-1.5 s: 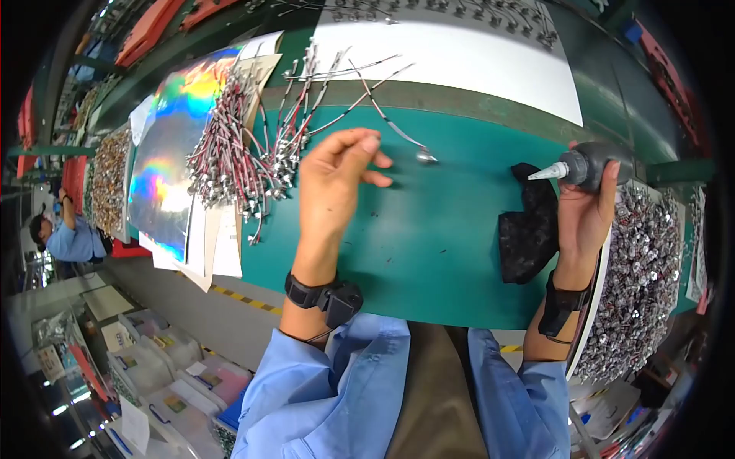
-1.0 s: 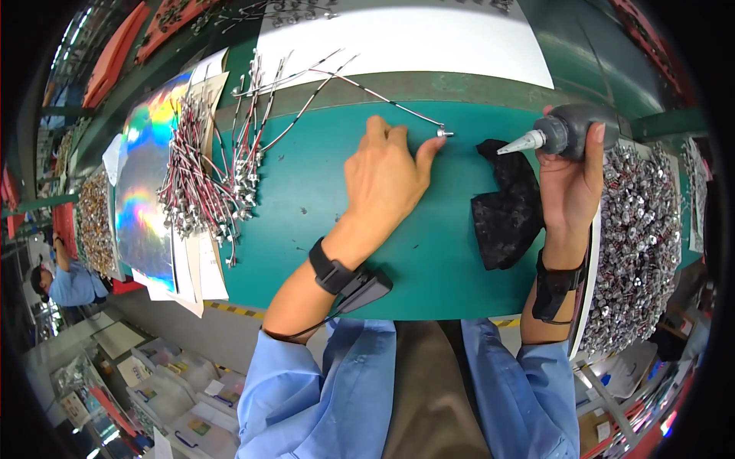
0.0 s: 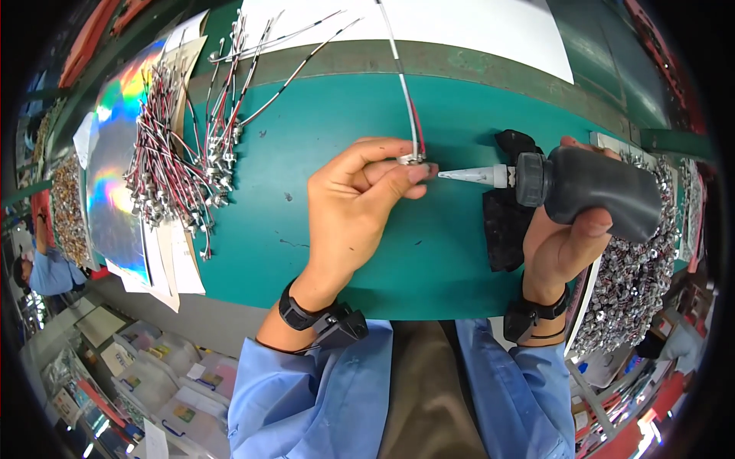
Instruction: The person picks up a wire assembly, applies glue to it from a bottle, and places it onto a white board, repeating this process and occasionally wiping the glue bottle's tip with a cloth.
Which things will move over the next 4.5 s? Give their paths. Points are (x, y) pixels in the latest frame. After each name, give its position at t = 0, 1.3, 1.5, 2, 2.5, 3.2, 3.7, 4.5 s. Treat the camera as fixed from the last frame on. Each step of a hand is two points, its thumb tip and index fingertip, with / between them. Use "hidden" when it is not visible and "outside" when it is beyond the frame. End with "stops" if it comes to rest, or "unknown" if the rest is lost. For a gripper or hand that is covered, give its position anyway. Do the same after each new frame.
dark glue bottle with white nozzle: (583, 188) (565, 190) (569, 188) (574, 184) (576, 183) (664, 156) (656, 161) (663, 172)
red and white wire assembly: (407, 94) (414, 103) (418, 101) (431, 99) (384, 18) outside outside outside
left hand: (409, 168)/(411, 146) (417, 178)/(417, 159) (418, 178)/(417, 157) (427, 174)/(426, 152) unknown
right hand: (611, 222)/(600, 141) (567, 226)/(590, 145) (568, 224)/(590, 144) (572, 221)/(598, 145) (573, 217)/(597, 143) (683, 172)/(667, 143) (681, 181)/(660, 138) (682, 190)/(664, 151)

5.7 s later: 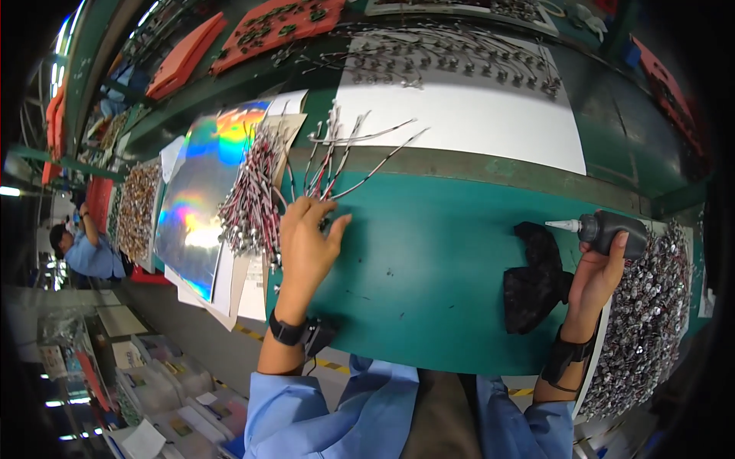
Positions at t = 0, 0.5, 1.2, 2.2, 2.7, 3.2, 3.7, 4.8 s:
dark glue bottle with white nozzle: (609, 232) (551, 217) (526, 168) (548, 221) (532, 227) stops
red and white wire assembly: (367, 177) (367, 177) (371, 168) (447, 189) (445, 194) stops
left hand: (346, 217)/(334, 207) (303, 233)/(292, 223) (311, 194)/(308, 194) (455, 234)/(458, 224) stops
right hand: (626, 236)/(616, 215) (576, 216)/(559, 192) (543, 165)/(531, 149) (561, 228)/(561, 197) (532, 240)/(546, 202) stops

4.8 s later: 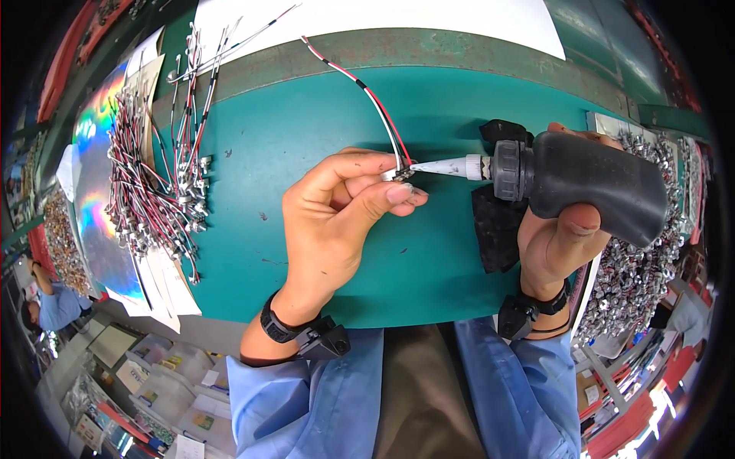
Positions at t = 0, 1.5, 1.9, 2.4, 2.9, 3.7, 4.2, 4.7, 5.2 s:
dark glue bottle with white nozzle: (580, 180) (656, 205) (646, 206) (647, 196) (693, 176) (689, 154) (670, 228) (675, 239) (671, 216)
red and white wire assembly: (370, 94) (423, 83) (437, 92) (439, 81) hidden hidden hidden hidden hidden
left hand: (396, 187)/(393, 162) (442, 244)/(444, 194) (456, 248)/(452, 203) (458, 244)/(452, 195) unknown
right hand: (587, 229)/(596, 128) (676, 247)/(656, 147) (671, 259)/(634, 138) (666, 241)/(636, 131) unknown

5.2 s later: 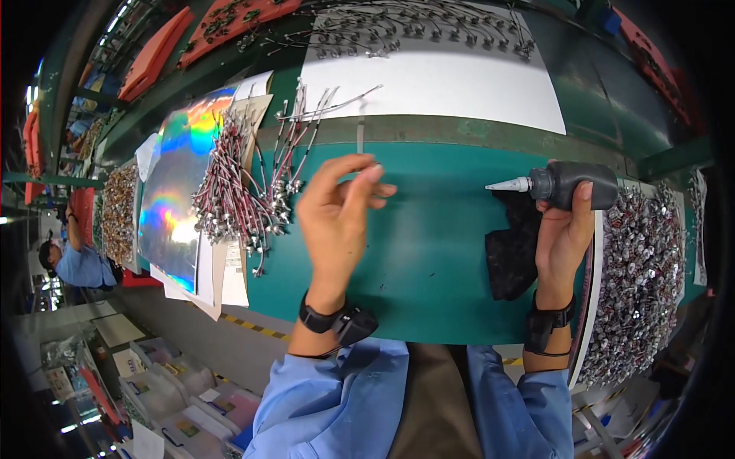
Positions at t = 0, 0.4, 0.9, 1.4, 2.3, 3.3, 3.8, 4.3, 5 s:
dark glue bottle with white nozzle: (572, 186) (541, 180) (514, 199) (513, 198) (511, 198) (515, 196) (518, 196) (566, 166) (615, 147)
red and white wire assembly: (361, 135) (415, 146) (403, 158) (410, 155) (410, 154) (416, 156) (417, 153) (412, 143) hidden
left hand: (367, 174)/(364, 164) (421, 191)/(422, 181) (422, 206)/(425, 193) (425, 208)/(426, 195) (426, 206)/(426, 195) (426, 205)/(427, 192) (427, 204)/(427, 191) (420, 191)/(419, 175) (430, 27)/(421, 24)
right hand: (592, 187)/(573, 163) (561, 185)/(545, 159) (513, 214)/(531, 171) unknown

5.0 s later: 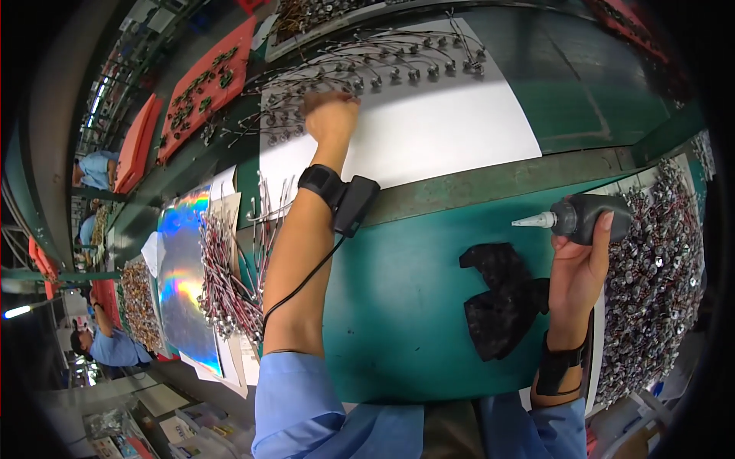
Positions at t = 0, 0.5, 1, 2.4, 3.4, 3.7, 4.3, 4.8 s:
dark glue bottle with white nozzle: (588, 218) (569, 249) (499, 324) (454, 327) (435, 342) stops
left hand: (352, 100)/(343, 98) (284, 214)/(277, 208) (261, 331)/(254, 327) (372, 332)/(369, 323) stops
right hand: (612, 217)/(592, 198) (593, 252)/(577, 229) (522, 327)/(499, 301) (460, 351)/(467, 290) (422, 368)/(457, 308) stops

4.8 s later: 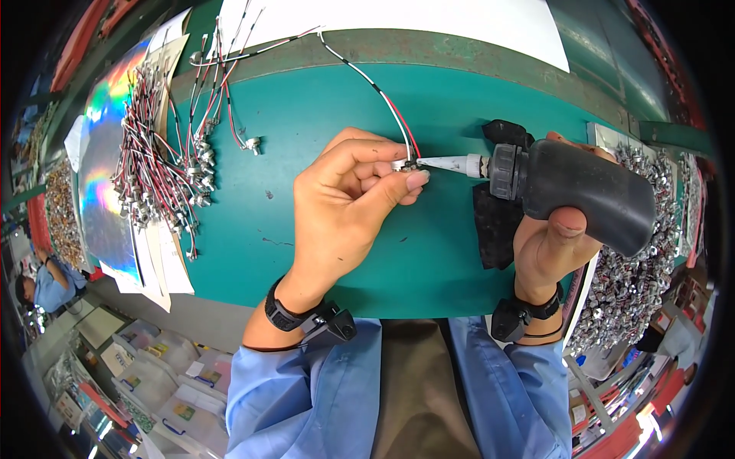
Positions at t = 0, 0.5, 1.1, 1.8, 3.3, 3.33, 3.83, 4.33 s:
dark glue bottle with white nozzle: (574, 188) (577, 187) (598, 148) (671, 133) (666, 153) (668, 154) (643, 173) (592, 188)
red and white wire assembly: (378, 90) (383, 86) (405, 69) hidden hidden hidden hidden hidden
red and white wire assembly: (252, 54) (252, 54) (252, 54) hidden (156, 3) (147, 3) (386, 68) (372, 84)
left hand: (411, 179)/(406, 156) (410, 177)/(407, 155) (425, 171)/(420, 143) outside (138, 34)/(141, 27) (132, 30)/(136, 25) (400, 177)/(404, 148) (409, 178)/(412, 157)

